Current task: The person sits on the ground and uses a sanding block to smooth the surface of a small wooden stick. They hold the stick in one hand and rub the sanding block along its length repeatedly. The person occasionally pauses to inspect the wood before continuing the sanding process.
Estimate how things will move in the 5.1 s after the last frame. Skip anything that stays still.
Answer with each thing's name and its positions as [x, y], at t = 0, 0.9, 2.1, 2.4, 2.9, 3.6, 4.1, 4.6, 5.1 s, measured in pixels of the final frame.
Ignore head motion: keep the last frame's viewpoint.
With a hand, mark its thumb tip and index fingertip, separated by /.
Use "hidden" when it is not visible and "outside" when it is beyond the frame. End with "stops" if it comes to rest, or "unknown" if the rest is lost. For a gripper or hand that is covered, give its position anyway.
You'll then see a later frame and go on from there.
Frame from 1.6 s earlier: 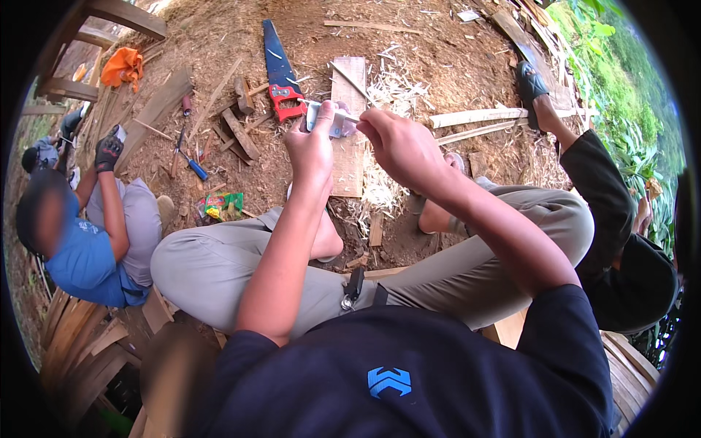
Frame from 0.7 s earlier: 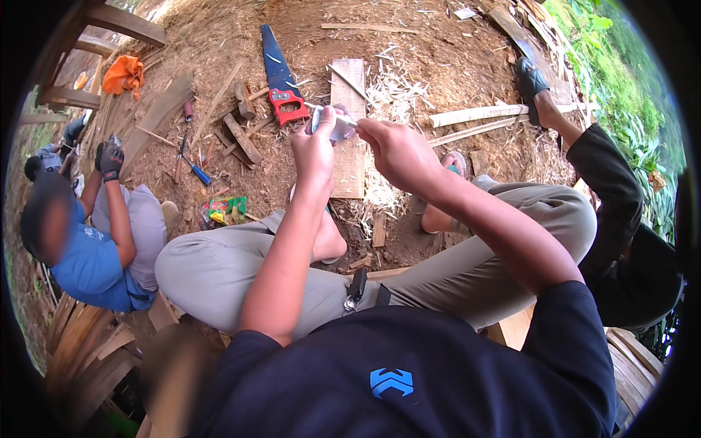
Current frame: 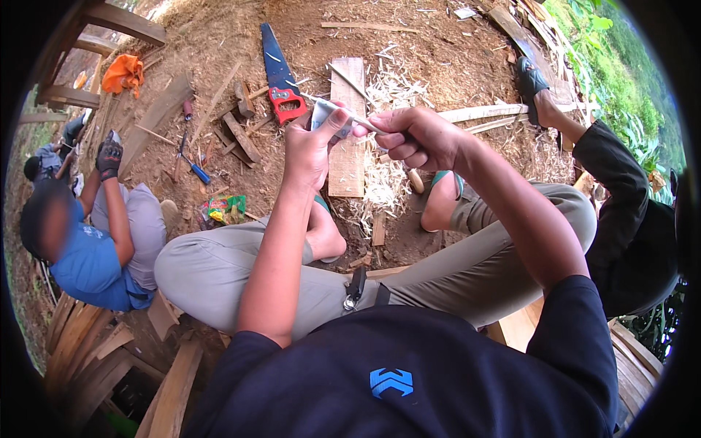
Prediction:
thin wooden stick: [341, 113] [328, 109] [319, 100] [320, 106] [323, 103] [320, 107] [317, 101] [322, 97] [322, 106]
folded gray sandpaper: [330, 119] [315, 116] [325, 114] [325, 118] [332, 119] [331, 121] [320, 114] [330, 116] [335, 121]
left hand: [341, 108]/[341, 105] [325, 104]/[328, 103] [336, 103]/[337, 103] [334, 105]/[336, 110] [346, 109]/[348, 110] [344, 109]/[345, 110] [333, 105]/[336, 106] [342, 106]/[342, 106] [347, 111]/[348, 111]
right hand: [376, 122]/[363, 136] [367, 123]/[367, 130] [374, 123]/[372, 132] [374, 132]/[376, 121] [367, 125]/[373, 137] [370, 130]/[376, 126] [368, 123]/[370, 138] [366, 117]/[373, 133] [369, 125]/[370, 131]

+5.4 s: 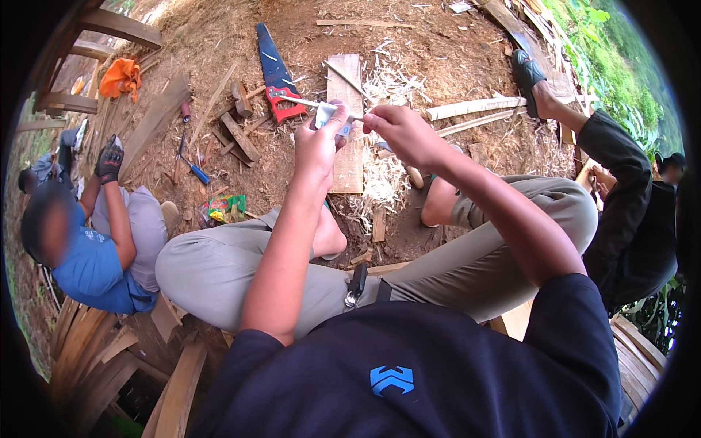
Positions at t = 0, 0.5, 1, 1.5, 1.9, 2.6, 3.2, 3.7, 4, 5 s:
folded gray sandpaper: [332, 118] [341, 120] [340, 120] [301, 111] [339, 118] [335, 118] [327, 121] [296, 106] [315, 111] [313, 112]
left hand: [344, 107]/[346, 107] [349, 110]/[353, 108] [352, 112]/[357, 110] [313, 97]/[315, 99] [355, 109]/[357, 109] [349, 106]/[347, 111] [333, 107]/[332, 110] [313, 95]/[315, 99] [330, 100]/[330, 103] [329, 97]/[331, 100]
right hand: [362, 116]/[367, 126] [371, 121]/[372, 135] [371, 126]/[376, 137] [365, 124]/[370, 123] [370, 120]/[367, 135] [363, 120]/[362, 135] [372, 136]/[367, 132] [361, 123]/[361, 122] [361, 128]/[360, 135] [368, 112]/[370, 131]

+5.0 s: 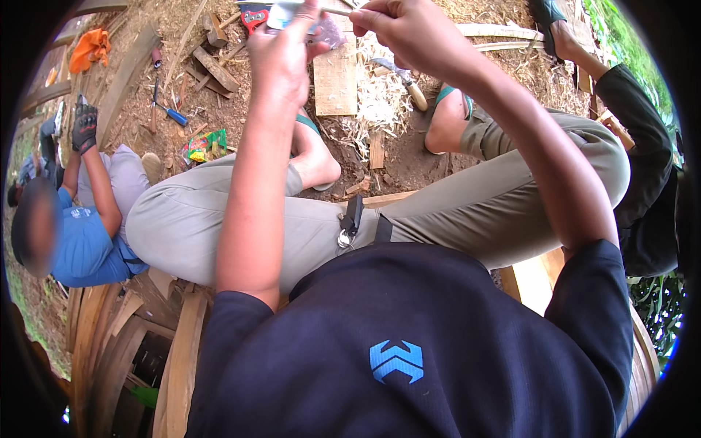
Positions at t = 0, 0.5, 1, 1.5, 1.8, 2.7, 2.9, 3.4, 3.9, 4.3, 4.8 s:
thin wooden stick: [303, 5] [319, 5] [303, 4] hidden hidden [303, 6] [317, 9] [324, 4] outside [299, 7] outside
folded gray sandpaper: [290, 16] [271, 10] [297, 17] [291, 8] [305, 14] [259, 13] [245, 10] [290, 12] [314, 17] [288, 20] [259, 9]
left hand: outside/[313, 2] outside outside/[304, 0] outside outside outside outside outside/[298, 3] [325, 2]/[323, 11] [297, 0]/[299, 10] outside/[292, 2]
right hand: [362, 8]/[365, 31] [347, 14]/[348, 33] [363, 24]/[370, 27] [352, 0]/[360, 28] [363, 20]/[376, 32] [365, 28]/[368, 29] [349, 13]/[353, 41] [368, 21]/[376, 33] [352, 16]/[354, 36] [369, 28]/[368, 28] [349, 20]/[353, 36]

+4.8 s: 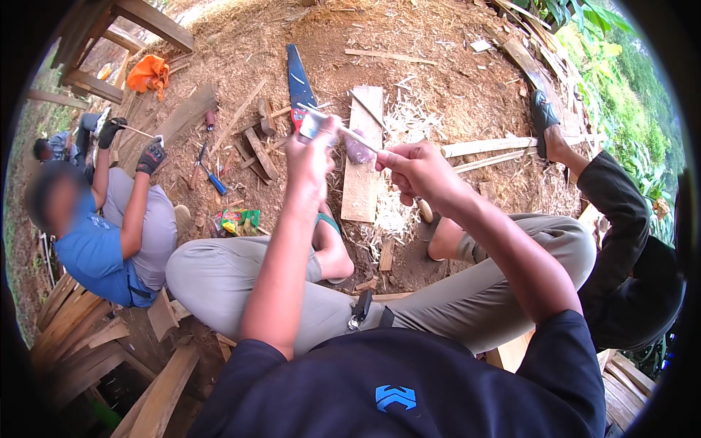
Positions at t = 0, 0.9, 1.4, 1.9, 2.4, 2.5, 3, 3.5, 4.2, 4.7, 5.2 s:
folded gray sandpaper: [317, 128] [280, 130] [333, 144] [286, 131] [327, 143] [303, 132] [336, 145] [289, 126] [290, 125] [325, 138] [322, 130]
left hand: [341, 122]/[340, 127] [304, 116]/[306, 124] [334, 124]/[332, 131] [307, 115]/[311, 123] [333, 127]/[334, 132] [316, 119]/[320, 124] [340, 128]/[341, 134] [310, 115]/[312, 121] [308, 114]/[311, 120] [341, 127]/[341, 132] [340, 121]/[341, 126]
right hand: [380, 154]/[381, 166] [391, 160]/[392, 156] [396, 161]/[389, 146] [396, 163]/[390, 151] [401, 172]/[388, 148] [401, 174]/[386, 146] [396, 165]/[387, 150] [392, 161]/[386, 151] [380, 163]/[378, 172] [381, 157]/[378, 177] [383, 156]/[381, 173]

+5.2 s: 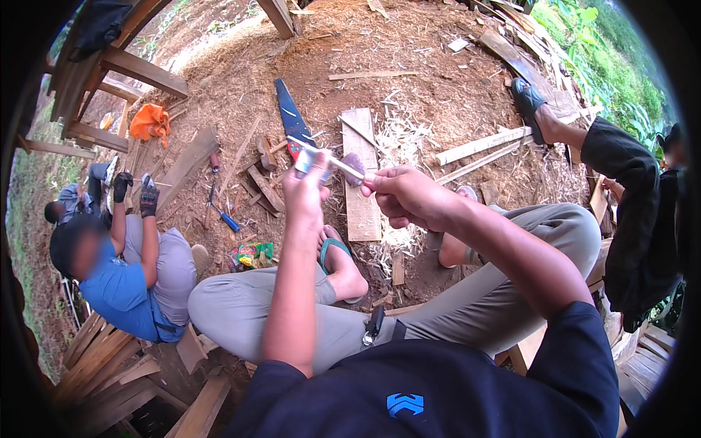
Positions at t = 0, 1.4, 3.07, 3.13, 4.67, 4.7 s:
thin wooden stick: [328, 158] [330, 154] [151, 84] [116, 88] outside outside
folded gray sandpaper: [310, 163] [322, 165] [252, 92] [240, 86] outside outside
left hand: [325, 152]/[327, 157] [328, 154]/[333, 158] [267, 57]/[281, 66] [309, 57]/[309, 62] outside outside
right hand: [367, 179]/[368, 195] [369, 176]/[373, 194] [406, 153]/[388, 131] [429, 181]/[394, 160] outside/[355, 3] outside

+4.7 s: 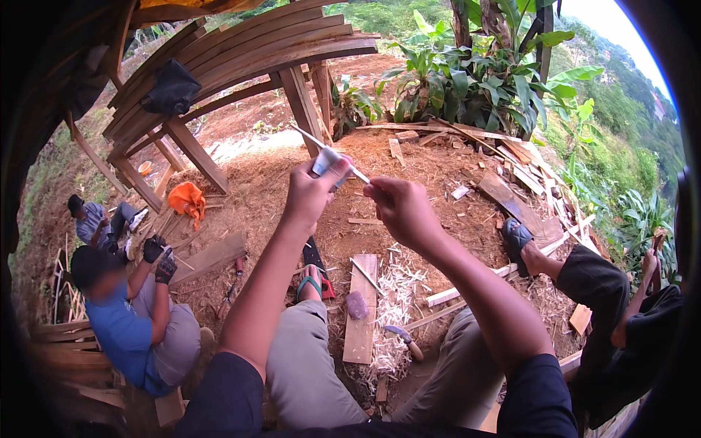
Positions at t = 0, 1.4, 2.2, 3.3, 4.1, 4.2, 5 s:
thin wooden stick: [331, 153] [326, 171] [336, 173] [342, 170] [330, 161] [330, 162] [337, 179]
folded gray sandpaper: [329, 165] [292, 162] [312, 173] [342, 183] [326, 175] [316, 168] [311, 173]
left hand: [342, 157]/[344, 160] [305, 150]/[311, 152] [324, 162]/[329, 166] [356, 178]/[358, 182] [342, 165]/[346, 169] [322, 155]/[328, 158] [329, 169]/[333, 171]
right hand: [374, 192]/[373, 193] [377, 192]/[373, 212] [383, 197]/[374, 215] [383, 197]/[377, 212] [374, 193]/[371, 207] [374, 195]/[372, 208] [376, 211]/[374, 227]

